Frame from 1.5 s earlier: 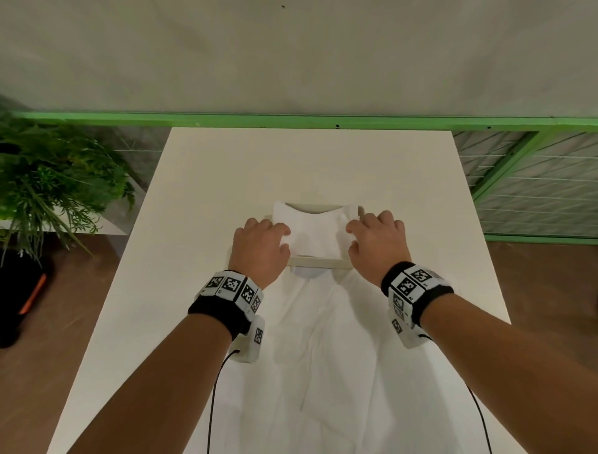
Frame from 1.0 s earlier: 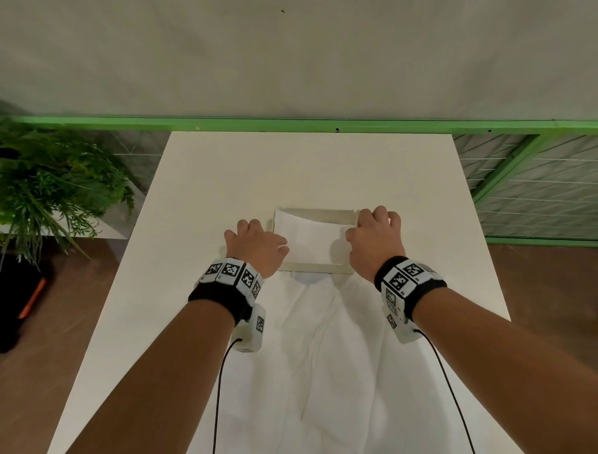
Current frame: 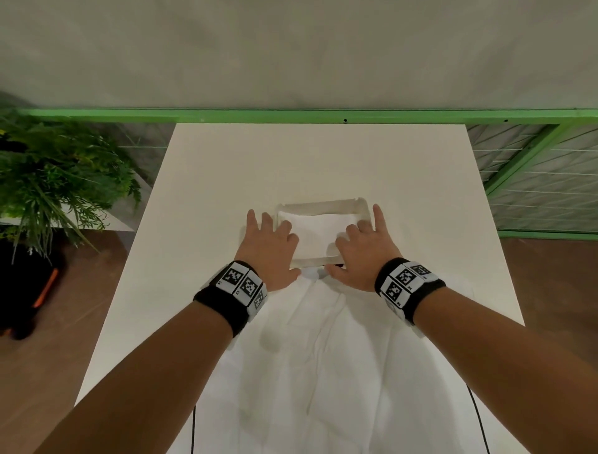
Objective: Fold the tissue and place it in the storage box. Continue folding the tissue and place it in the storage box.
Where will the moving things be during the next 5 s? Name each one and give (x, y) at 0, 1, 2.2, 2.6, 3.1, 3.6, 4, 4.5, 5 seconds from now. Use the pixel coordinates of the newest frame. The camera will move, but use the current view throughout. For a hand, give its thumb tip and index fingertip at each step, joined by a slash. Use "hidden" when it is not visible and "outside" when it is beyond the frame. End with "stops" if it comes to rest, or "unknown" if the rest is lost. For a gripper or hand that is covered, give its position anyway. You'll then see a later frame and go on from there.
white tissue: hidden (350, 369) (275, 436) (166, 434) (90, 389) (147, 386) (130, 445) (138, 405) (138, 394)
left hand: (301, 269)/(286, 240) outside/(203, 419) (196, 444)/(188, 361) (127, 416)/(122, 412) (29, 399)/(32, 392) (129, 413)/(118, 377) (117, 445)/(110, 444) (97, 418)/(94, 411) (104, 412)/(78, 382)
right hand: (328, 269)/(347, 251) (358, 453)/(361, 422) (227, 445)/(265, 434) (158, 408)/(165, 406) (129, 380)/(133, 379) (120, 369)/(147, 351) outside/(149, 397) (175, 373)/(186, 365) (213, 368)/(221, 339)

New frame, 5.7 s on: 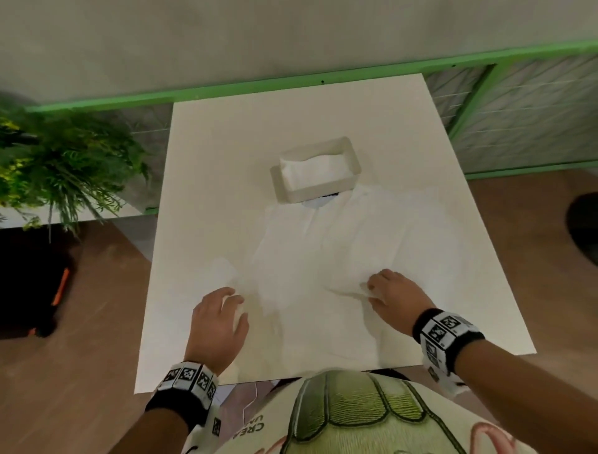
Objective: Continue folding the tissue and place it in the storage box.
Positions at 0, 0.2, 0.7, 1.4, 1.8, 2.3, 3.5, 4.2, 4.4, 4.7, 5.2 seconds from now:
white tissue: (369, 253) (355, 258) (376, 286) (390, 302) (336, 289) (270, 285) (234, 326) (196, 308) (199, 303) (199, 303) (201, 295)
left hand: (244, 318)/(241, 306) (291, 310)/(290, 303) (335, 297)/(337, 294) (358, 273)/(363, 234) (300, 259)/(307, 255) (224, 271)/(232, 271) (199, 316)/(213, 315) (150, 331)/(142, 315) (149, 325)/(138, 310) (181, 338)/(158, 317) (194, 336)/(160, 314)
right hand: (372, 299)/(371, 291) (382, 286)/(385, 294) (378, 287)/(396, 287) (385, 286)/(386, 286) (350, 303)/(350, 278) (279, 278)/(280, 262) (244, 313)/(243, 308) (216, 277)/(220, 271) (220, 273)/(224, 264) (217, 269)/(220, 253) (328, 267)/(328, 262)

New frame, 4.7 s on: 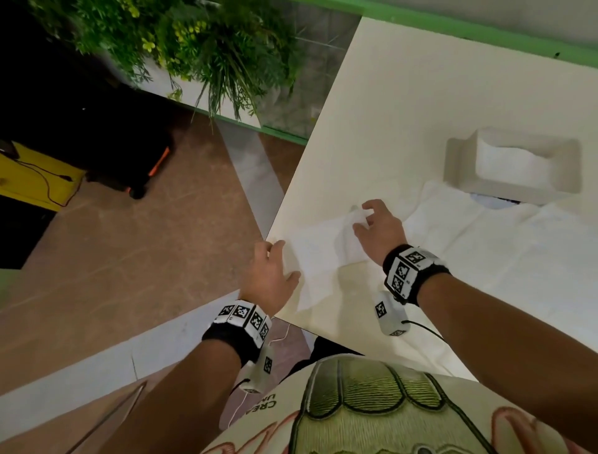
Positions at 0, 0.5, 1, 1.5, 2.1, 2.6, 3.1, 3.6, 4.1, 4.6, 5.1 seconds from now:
white tissue: hidden hidden (442, 340) (477, 341) (548, 314) (468, 247) (365, 235) (354, 249) (346, 283) (326, 246) (338, 248)
left hand: (296, 274)/(280, 242) (311, 279)/(285, 242) (383, 300)/(372, 272) (454, 335)/(466, 315) (524, 276)/(522, 287) (423, 198)/(432, 222) (308, 195)/(319, 200) (310, 220)/(315, 197) (306, 265)/(300, 272) (288, 239)/(284, 242) (311, 287)/(314, 262)
right hand: (358, 224)/(363, 209) (500, 285)/(503, 280) (466, 357)/(478, 314) (501, 357)/(491, 324) (576, 327)/(582, 282) (496, 273)/(543, 203) (423, 252)/(429, 201) (416, 222)/(415, 224) (376, 258)/(379, 239) (361, 221)/(365, 201) (476, 268)/(473, 261)

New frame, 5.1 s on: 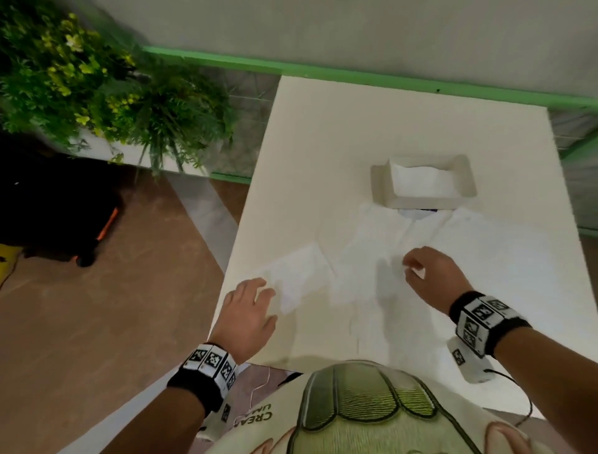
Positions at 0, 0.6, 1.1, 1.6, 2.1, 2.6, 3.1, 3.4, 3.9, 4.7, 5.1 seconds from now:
white tissue: hidden (427, 306) (439, 309) (449, 294) (368, 263) (321, 287) (283, 283) (288, 277) stops
left hand: (271, 323)/(270, 298) (393, 366)/(402, 345) (439, 321)/(430, 322) (443, 293)/(416, 239) (347, 269)/(334, 285) (293, 295)/(288, 304) (254, 295)/(246, 281) (249, 290)/(235, 269) (292, 306)/(285, 283) (417, 321)/(406, 308) (392, 328)/(381, 317)
right hand: (410, 274)/(406, 268) (439, 360)/(437, 316) (442, 350)/(435, 308) (444, 257)/(433, 257) (378, 228)/(381, 208) (342, 272)/(342, 267) (311, 265)/(314, 252) (313, 258)/(317, 243) (440, 296)/(453, 272) (473, 307)/(471, 287) (493, 296)/(484, 297)

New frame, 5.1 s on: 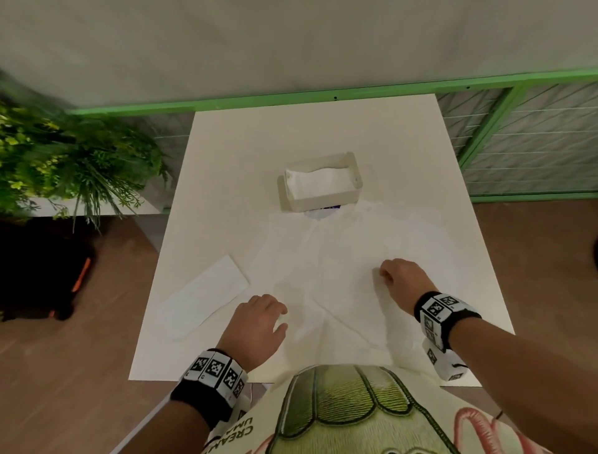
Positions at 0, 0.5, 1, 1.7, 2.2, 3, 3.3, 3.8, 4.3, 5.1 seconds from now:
white tissue: (355, 286) (327, 308) (297, 313) (255, 307) (192, 289) (207, 310) (207, 303) (198, 293) stops
white tissue: hidden hidden hidden hidden hidden hidden hidden hidden (334, 310) (356, 307)
left hand: (284, 324)/(285, 316) (253, 335)/(258, 330) (254, 324)/(258, 312) (221, 273)/(215, 238) (170, 256)/(159, 237) (172, 304)/(172, 305) (161, 296)/(159, 321) (163, 293)/(156, 287) (285, 326)/(287, 309) (308, 352)/(313, 328)
right hand: (391, 277)/(386, 280) (356, 330)/(354, 313) (317, 287)/(321, 298) (285, 244)/(299, 233) (222, 283)/(224, 284) (218, 294)/(225, 286) (218, 282)/(229, 273) (248, 261)/(248, 244) (370, 292)/(368, 286) (378, 286)/(375, 287)

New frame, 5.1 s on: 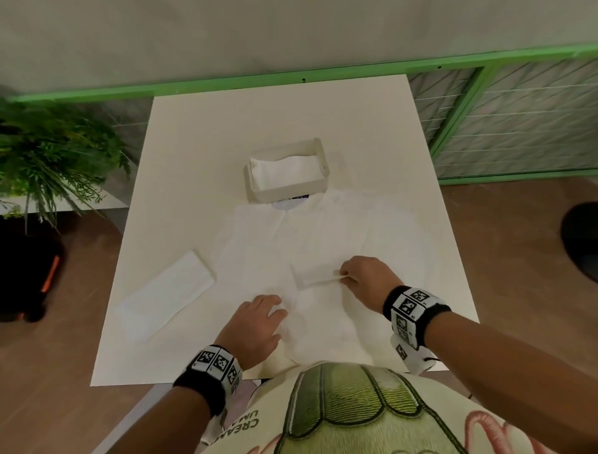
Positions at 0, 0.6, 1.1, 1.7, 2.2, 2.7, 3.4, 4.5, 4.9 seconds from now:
white tissue: (322, 300) (307, 293) (290, 304) (244, 308) (240, 316) (221, 274) (181, 304) (151, 297) (151, 297)
left hand: (275, 347)/(281, 322) (247, 321)/(253, 303) (217, 322)/(224, 307) (236, 311)/(234, 271) (222, 324)/(228, 280) (224, 281)/(225, 263) (173, 308)/(178, 304) (127, 303)/(120, 294) (253, 350)/(244, 321)
right hand: (344, 278)/(342, 278) (320, 285)/(333, 278) (307, 293)/(331, 289) (228, 289)/(258, 282) (244, 290)/(245, 294) (241, 232)/(243, 247) (202, 274)/(211, 273) (244, 281)/(245, 275) (294, 343)/(284, 311)

